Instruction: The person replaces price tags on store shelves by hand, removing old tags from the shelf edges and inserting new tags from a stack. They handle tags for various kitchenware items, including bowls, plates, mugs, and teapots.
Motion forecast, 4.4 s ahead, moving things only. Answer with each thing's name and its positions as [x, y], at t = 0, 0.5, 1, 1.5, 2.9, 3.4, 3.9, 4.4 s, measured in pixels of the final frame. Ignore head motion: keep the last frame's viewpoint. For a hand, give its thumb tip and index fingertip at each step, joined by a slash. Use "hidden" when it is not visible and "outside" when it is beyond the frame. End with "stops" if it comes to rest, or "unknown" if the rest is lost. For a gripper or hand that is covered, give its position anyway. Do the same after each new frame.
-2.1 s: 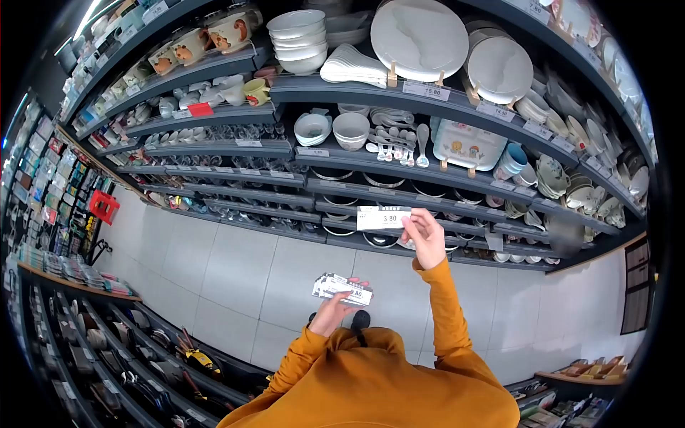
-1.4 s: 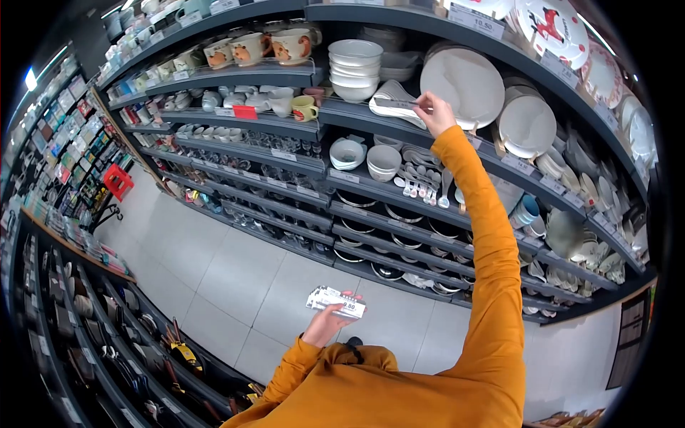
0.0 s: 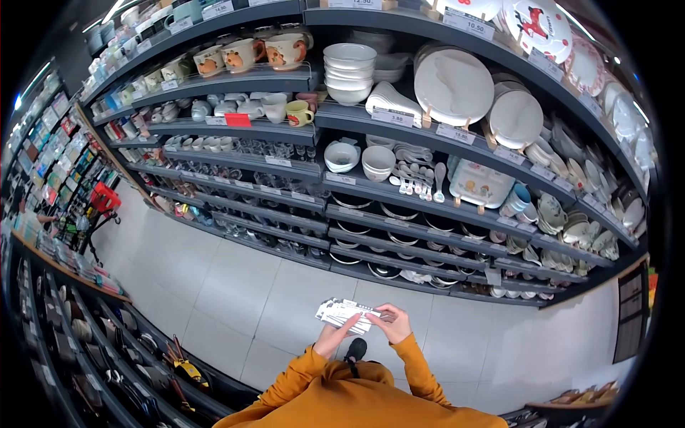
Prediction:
stack of white price tags: [345, 315] [288, 323] [271, 336] [277, 345] [282, 345] [292, 346] [289, 339] [284, 315]
white 9.80 price tag: [363, 315] [308, 323] [313, 305] [301, 295] [315, 293] [340, 296] [334, 265] [349, 100]
white 38.50 price tag: hidden hidden [280, 339] [286, 349] [290, 351] [300, 350] [297, 344] [292, 316]
left hand: [356, 317]/[359, 310] [294, 327]/[303, 320] [276, 341]/[290, 328] [280, 351]/[293, 341] [285, 351]/[299, 344] [296, 351]/[310, 345] [291, 344]/[304, 338] [288, 317]/[300, 308]
right hand: [369, 318]/[373, 314] [316, 329]/[318, 328] [324, 319]/[323, 316] [317, 315]/[320, 304] [326, 313]/[332, 300] [351, 316]/[353, 302] [349, 284]/[346, 280] [368, 108]/[374, 104]

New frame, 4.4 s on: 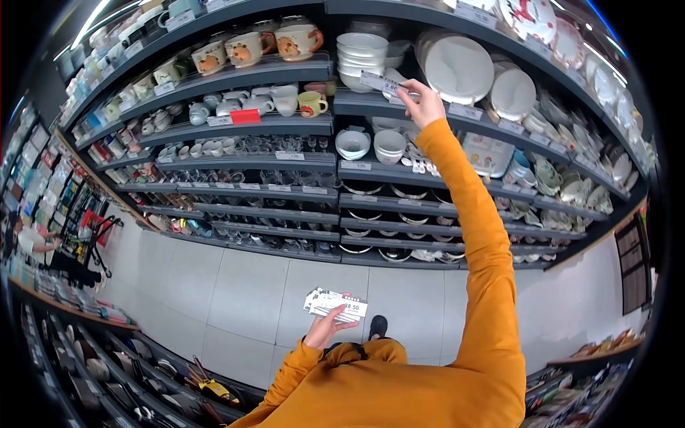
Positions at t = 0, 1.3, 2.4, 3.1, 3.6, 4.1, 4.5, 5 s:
stack of white price tags: [336, 306] [353, 278] [359, 296] [322, 342] [316, 338] [319, 335] [322, 327] [338, 306]
white 9.80 price tag: [382, 83] [359, 90] stops
white 38.50 price tag: [345, 306] [361, 278] [386, 289] [356, 269] [354, 271] [356, 265] [361, 247] [363, 222]
white 53.80 price tag: hidden hidden hidden [331, 347] [325, 342] [329, 340] [333, 332] [350, 308]
left hand: [343, 307]/[349, 296] [360, 278]/[362, 266] [370, 299]/[376, 290] [328, 350]/[340, 337] [324, 345]/[336, 332] [325, 338]/[335, 335] [331, 331]/[341, 320] [347, 307]/[354, 296]
right hand: [399, 91]/[401, 87] [376, 85]/[372, 83] [393, 293]/[395, 293] [371, 282]/[369, 272] [369, 287]/[368, 274] [370, 279]/[370, 272] [377, 258]/[374, 252] [378, 228]/[376, 227]

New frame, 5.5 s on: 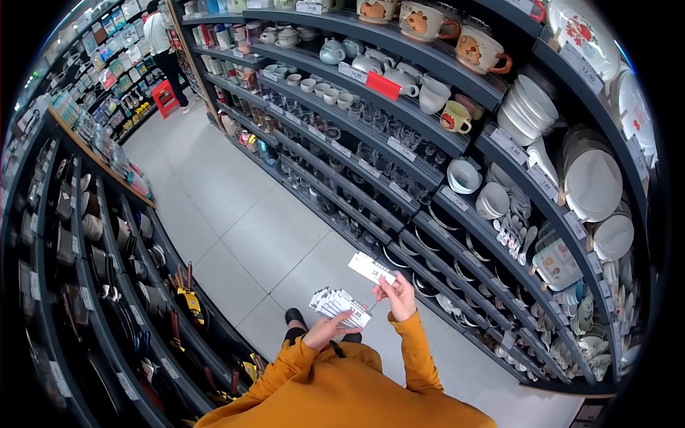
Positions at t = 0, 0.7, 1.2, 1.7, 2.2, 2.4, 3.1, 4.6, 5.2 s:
stack of white price tags: [340, 307] [219, 204] [256, 179] [264, 147] [229, 121] [228, 122] [246, 139] [265, 168] [269, 170]
white 38.50 price tag: [371, 270] [317, 152] [321, 109] [332, 102] [284, 80] [281, 81] [287, 97] [380, 73] [381, 77]
white 53.80 price tag: [352, 314] [225, 208] [264, 185] [268, 152] [230, 125] [230, 125] [248, 145] [269, 174] [272, 178]
left hand: [350, 311]/[358, 307] [223, 205]/[233, 201] [260, 178]/[272, 180] [268, 144]/[278, 149] [233, 118]/[239, 125] [232, 117]/[240, 125] [250, 131]/[261, 145] [271, 167]/[282, 175] [274, 169]/[286, 178]
right hand: [383, 280]/[380, 280] [319, 162]/[320, 161] [325, 115]/[327, 113] [332, 108]/[342, 104] [280, 85]/[291, 80] [275, 87]/[286, 82] [282, 103]/[301, 93] [392, 79]/[396, 79] [395, 79]/[399, 77]

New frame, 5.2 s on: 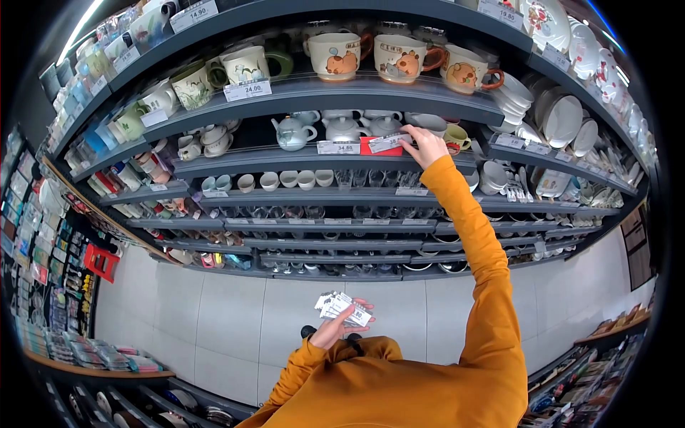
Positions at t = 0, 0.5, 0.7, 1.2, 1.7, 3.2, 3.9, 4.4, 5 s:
stack of white price tags: [344, 309] [347, 312] [345, 320] [321, 332] [274, 345] [350, 386] [354, 382] [353, 384] [347, 386]
white 53.80 price tag: [354, 314] [358, 318] [357, 325] [328, 339] [287, 353] [414, 365] [425, 360] [426, 361] [380, 360]
left hand: [351, 305]/[365, 303] [356, 308]/[369, 305] [353, 314]/[368, 308] [325, 326]/[343, 322] [286, 347]/[291, 341] [363, 390]/[369, 377] [367, 387]/[373, 374] [366, 387]/[373, 376] [354, 390]/[367, 379]
right hand: [405, 138]/[405, 133] [405, 141]/[403, 137] [408, 143]/[407, 137] [407, 142]/[406, 136] [299, 358]/[306, 356] [427, 343]/[422, 330] [437, 338]/[431, 321] [438, 338]/[434, 322] [400, 343]/[400, 330]

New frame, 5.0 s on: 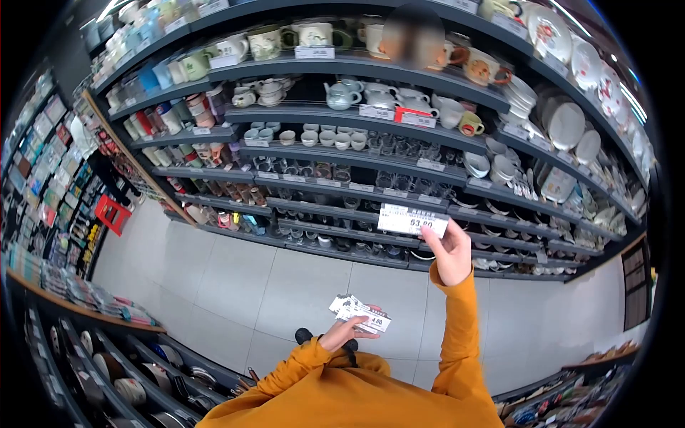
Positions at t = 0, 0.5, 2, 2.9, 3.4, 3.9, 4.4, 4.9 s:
stack of white price tags: [360, 314] [282, 301] [137, 199] [114, 188] [109, 175] [105, 166] [106, 166] [118, 173]
white 53.80 price tag: [412, 221] [312, 250] [155, 161] [154, 134] [140, 139] stops
white 4.80 price tag: [369, 319] [292, 304] [140, 198] [116, 187] [112, 172] [108, 162] [110, 162] [121, 170]
left hand: [366, 317]/[379, 310] [283, 298]/[300, 292] [135, 197]/[143, 198] [113, 186]/[118, 187] [109, 173]/[113, 171] [106, 163]/[111, 161] [108, 163]/[112, 161] [119, 171]/[124, 170]
right hand: [423, 233]/[423, 225] [301, 252]/[306, 239] [139, 155]/[141, 153] [138, 134]/[140, 132] [123, 140]/[125, 136] [108, 162]/[111, 157] [111, 160]/[113, 159] [120, 169]/[123, 170]

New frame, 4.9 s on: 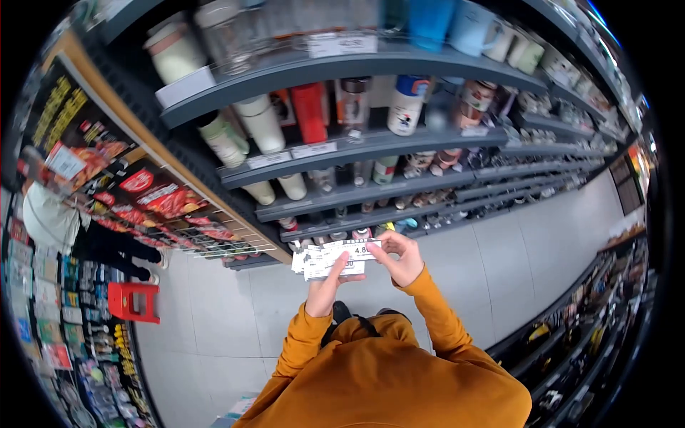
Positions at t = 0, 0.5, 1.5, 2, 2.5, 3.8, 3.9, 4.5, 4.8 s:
stack of white price tags: [327, 262] [494, 301] [581, 270] [603, 277] [609, 256] [609, 200] [609, 200] [611, 189] [617, 177]
white 4.80 price tag: [354, 250] [518, 296] [617, 263] [631, 240] [629, 217] [595, 148] [593, 148] [593, 150] [607, 153]
left hand: [344, 257]/[349, 247] [501, 294]/[504, 297] [587, 267]/[584, 258] [607, 264]/[604, 274] [610, 245]/[609, 253] [609, 198]/[607, 199] [609, 198]/[607, 198] [612, 186]/[609, 186] [618, 175]/[615, 174]
right hand: [370, 249]/[372, 247] [525, 302]/[522, 304] [617, 272]/[616, 269] [631, 248]/[631, 245] [630, 223]/[629, 220] [596, 148]/[595, 147] [595, 148]/[593, 147] [595, 149]/[594, 147] [609, 156]/[607, 153]

